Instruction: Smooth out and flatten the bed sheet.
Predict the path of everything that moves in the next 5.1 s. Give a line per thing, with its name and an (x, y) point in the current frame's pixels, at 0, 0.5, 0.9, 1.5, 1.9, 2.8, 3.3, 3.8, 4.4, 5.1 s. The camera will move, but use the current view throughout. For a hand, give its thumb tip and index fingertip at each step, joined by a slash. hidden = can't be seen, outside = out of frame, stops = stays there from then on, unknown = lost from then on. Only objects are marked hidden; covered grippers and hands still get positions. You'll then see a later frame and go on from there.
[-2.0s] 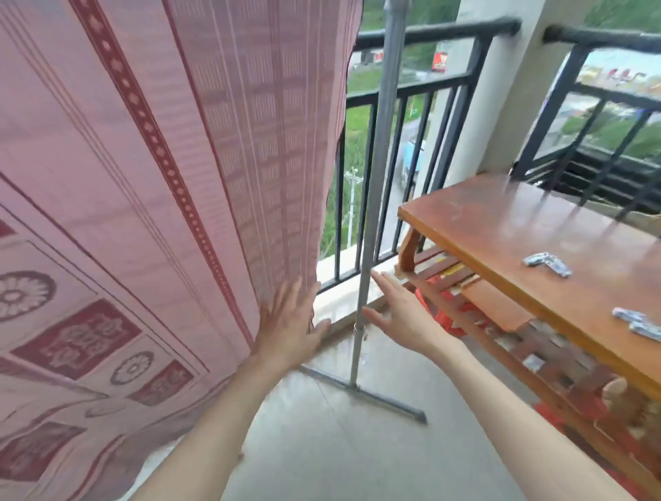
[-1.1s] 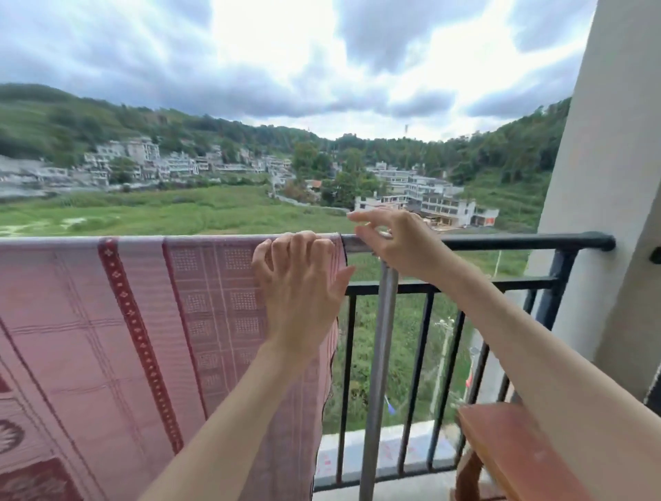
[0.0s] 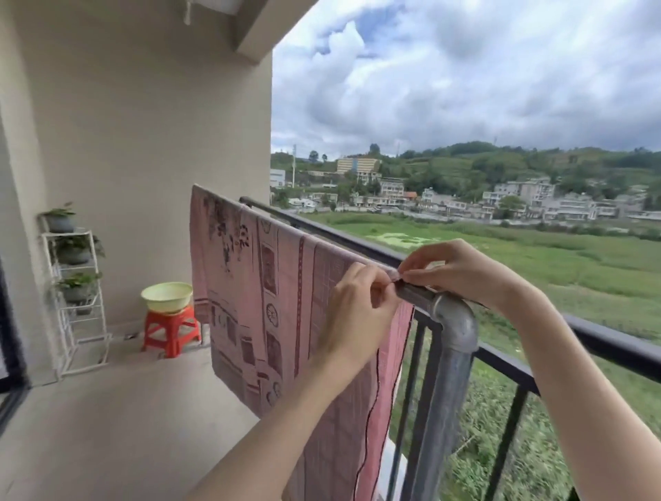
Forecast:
pink patterned bed sheet: (279, 320) (315, 357) (342, 389) (363, 400) (369, 410) (350, 385) (326, 358) (333, 343) outside outside
left hand: (392, 282)/(397, 288) (426, 277)/(439, 286) (477, 280)/(481, 288) (478, 313)/(505, 311) (491, 338)/(485, 337) (386, 396)/(386, 388) outside outside outside unknown
right hand: (398, 277)/(395, 276) (430, 272)/(428, 278) (479, 269)/(463, 267) (488, 306)/(472, 297) (492, 317)/(481, 313) (461, 443)/(463, 470) outside outside outside unknown

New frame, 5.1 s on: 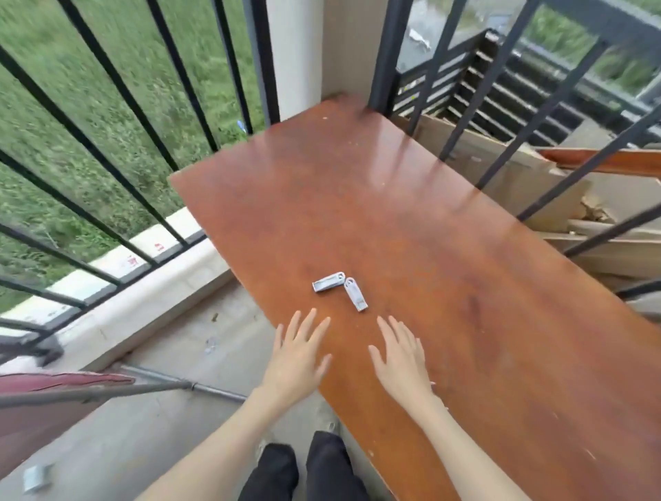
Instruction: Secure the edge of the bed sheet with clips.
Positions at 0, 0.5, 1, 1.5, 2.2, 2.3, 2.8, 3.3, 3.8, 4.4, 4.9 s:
pale grey plastic clip: (328, 282) (335, 283) (179, 256) outside hidden hidden hidden hidden hidden hidden hidden
pale grey plastic clip: (355, 294) (354, 289) (232, 243) outside hidden hidden hidden outside outside outside outside
left hand: (332, 349)/(329, 314) (323, 294)/(328, 277) (182, 273)/(184, 244) outside unknown
right hand: (373, 340)/(381, 311) (355, 297)/(359, 295) (233, 256)/(219, 240) outside unknown

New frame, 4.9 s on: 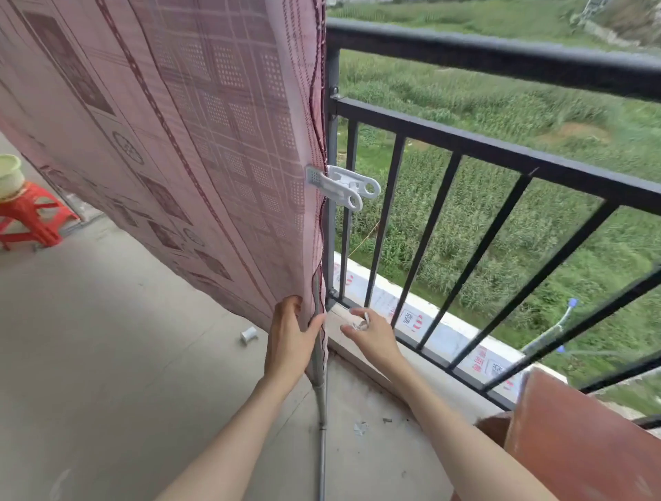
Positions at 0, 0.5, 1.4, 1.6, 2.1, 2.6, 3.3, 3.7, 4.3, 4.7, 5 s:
pink patterned bed sheet: (181, 145) (193, 173) (194, 180) (195, 181) (187, 177) (186, 174) (187, 176) (184, 175) (177, 190) (159, 191) (158, 186)
pale grey plastic clip: (349, 316) (342, 308) (340, 340) (338, 345) (346, 348) (351, 351) (358, 360) (350, 358) (338, 351) stops
left hand: (321, 313)/(304, 304) (299, 327)/(300, 320) (319, 343)/(323, 344) (318, 345)/(324, 344) (317, 335)/(320, 347) (319, 333)/(324, 353) (320, 332)/(317, 350) (318, 332)/(314, 350) (324, 331)/(321, 350) (318, 334)/(317, 347) (320, 334)/(319, 352)
right hand: (342, 325)/(348, 310) (330, 312)/(331, 311) (329, 343)/(327, 345) (329, 353)/(321, 344) (324, 356)/(331, 350) (345, 356)/(343, 357) (355, 343)/(352, 356) (353, 357)/(355, 355) (337, 363)/(340, 354) (334, 359)/(337, 345) (332, 354)/(335, 342)

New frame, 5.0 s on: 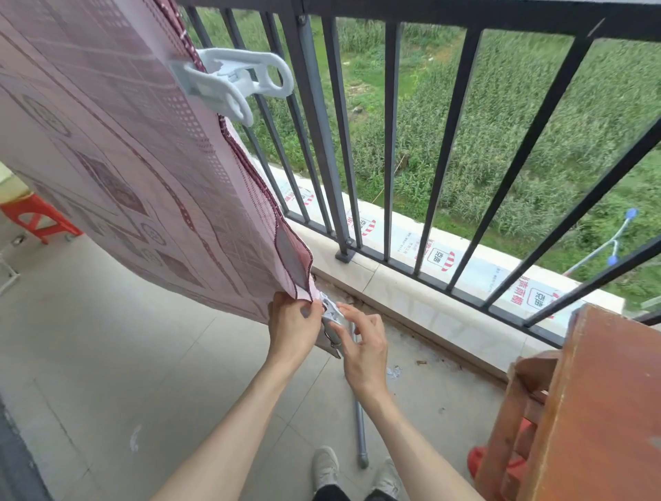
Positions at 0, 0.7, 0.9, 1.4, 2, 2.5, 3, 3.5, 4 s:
pink patterned bed sheet: (129, 155) (135, 144) (138, 128) (186, 165) (278, 87) stops
pale grey plastic clip: hidden hidden hidden hidden hidden outside outside (50, 271) outside
left hand: (315, 298)/(318, 318) (315, 305)/(317, 314) (315, 305)/(317, 317) (331, 358)/(331, 347) outside outside outside outside outside
right hand: (329, 320)/(333, 305) (336, 334)/(344, 323) (336, 329)/(345, 317) (346, 379)/(382, 338) outside outside outside (38, 280)/(53, 271) outside

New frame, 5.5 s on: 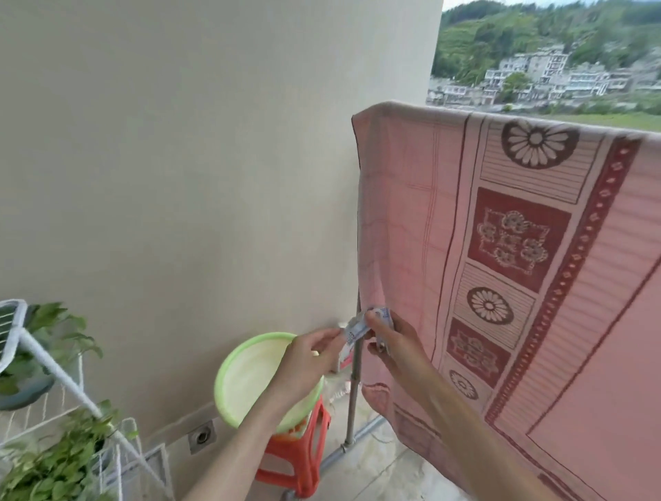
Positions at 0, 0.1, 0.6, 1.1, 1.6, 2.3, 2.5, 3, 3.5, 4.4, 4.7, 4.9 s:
pink patterned bed sheet: (516, 289) (516, 289) (459, 249) (459, 245) (480, 259) (469, 228) (459, 225) (455, 237) (444, 238) (446, 242) (448, 237) (446, 227)
pale grey plastic clip: (357, 329) (364, 305) (374, 260) (364, 269) (381, 286) (352, 267) (344, 266) (338, 270) (340, 266) (344, 247) (341, 237) (342, 231)
pale grey plastic clip: (383, 322) (386, 302) (385, 252) (362, 269) (370, 283) (346, 264) (338, 264) (343, 259) (347, 256) (337, 253) (321, 253) (319, 246)
left hand: (345, 340)/(353, 336) (337, 306)/(344, 302) (369, 214)/(366, 212) (364, 229)/(369, 232) (367, 204)/(384, 216) (361, 206)/(363, 208) (350, 204)/(360, 209) (363, 213)/(359, 198) (358, 207)/(359, 200) (353, 201)/(364, 220) (354, 207)/(367, 212) (356, 203)/(356, 208)
right hand: (362, 315)/(358, 321) (369, 295)/(365, 299) (377, 239)/(372, 248) (343, 260)/(360, 256) (358, 269)/(376, 272) (336, 253)/(352, 259) (327, 253)/(343, 260) (334, 252)/(341, 252) (341, 250)/(343, 249) (332, 246)/(330, 250) (320, 235)/(322, 240) (323, 229)/(321, 231)

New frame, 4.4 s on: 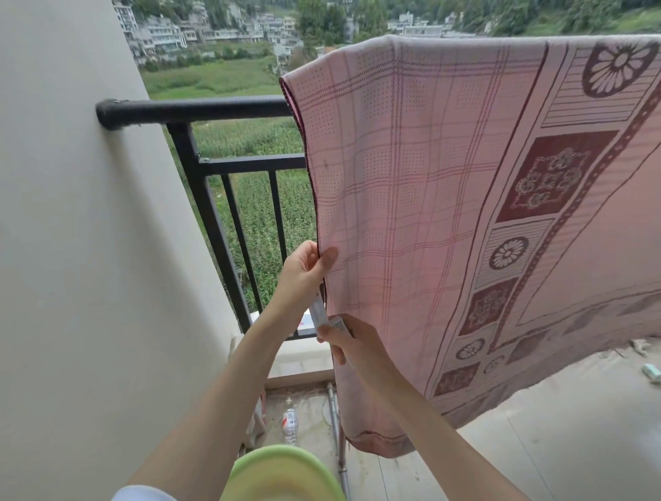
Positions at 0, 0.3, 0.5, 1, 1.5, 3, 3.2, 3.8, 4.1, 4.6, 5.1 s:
pink patterned bed sheet: (470, 217) (461, 211) (459, 202) (458, 197) (450, 206) (428, 259) (412, 262) (404, 269) (405, 270) (403, 274) (406, 280)
pale grey plastic clip: (318, 312) (310, 304) (304, 296) (312, 272) (320, 272) stops
pale grey plastic clip: (340, 329) (327, 351) (312, 345) (306, 324) (344, 346) (388, 386) (344, 394) (334, 390) (334, 393) (338, 409) (338, 408)
left hand: (346, 242)/(331, 259) (337, 250)/(325, 246) (332, 243)/(316, 251) (331, 241)/(314, 249) (286, 274)/(294, 268) (328, 364)/(333, 366) (326, 370)/(333, 367) (329, 374)/(332, 368) (332, 364)/(335, 364) (327, 370)/(333, 363) (329, 365)/(323, 372)
right hand: (318, 327)/(322, 335) (296, 331)/(294, 334) (290, 318)/(280, 324) (295, 289)/(285, 288) (318, 346)/(325, 345) (388, 388)/(385, 381) (345, 396)/(339, 389) (329, 400)/(329, 397) (332, 390)/(331, 393) (331, 402)/(328, 401) (330, 423)/(328, 419)

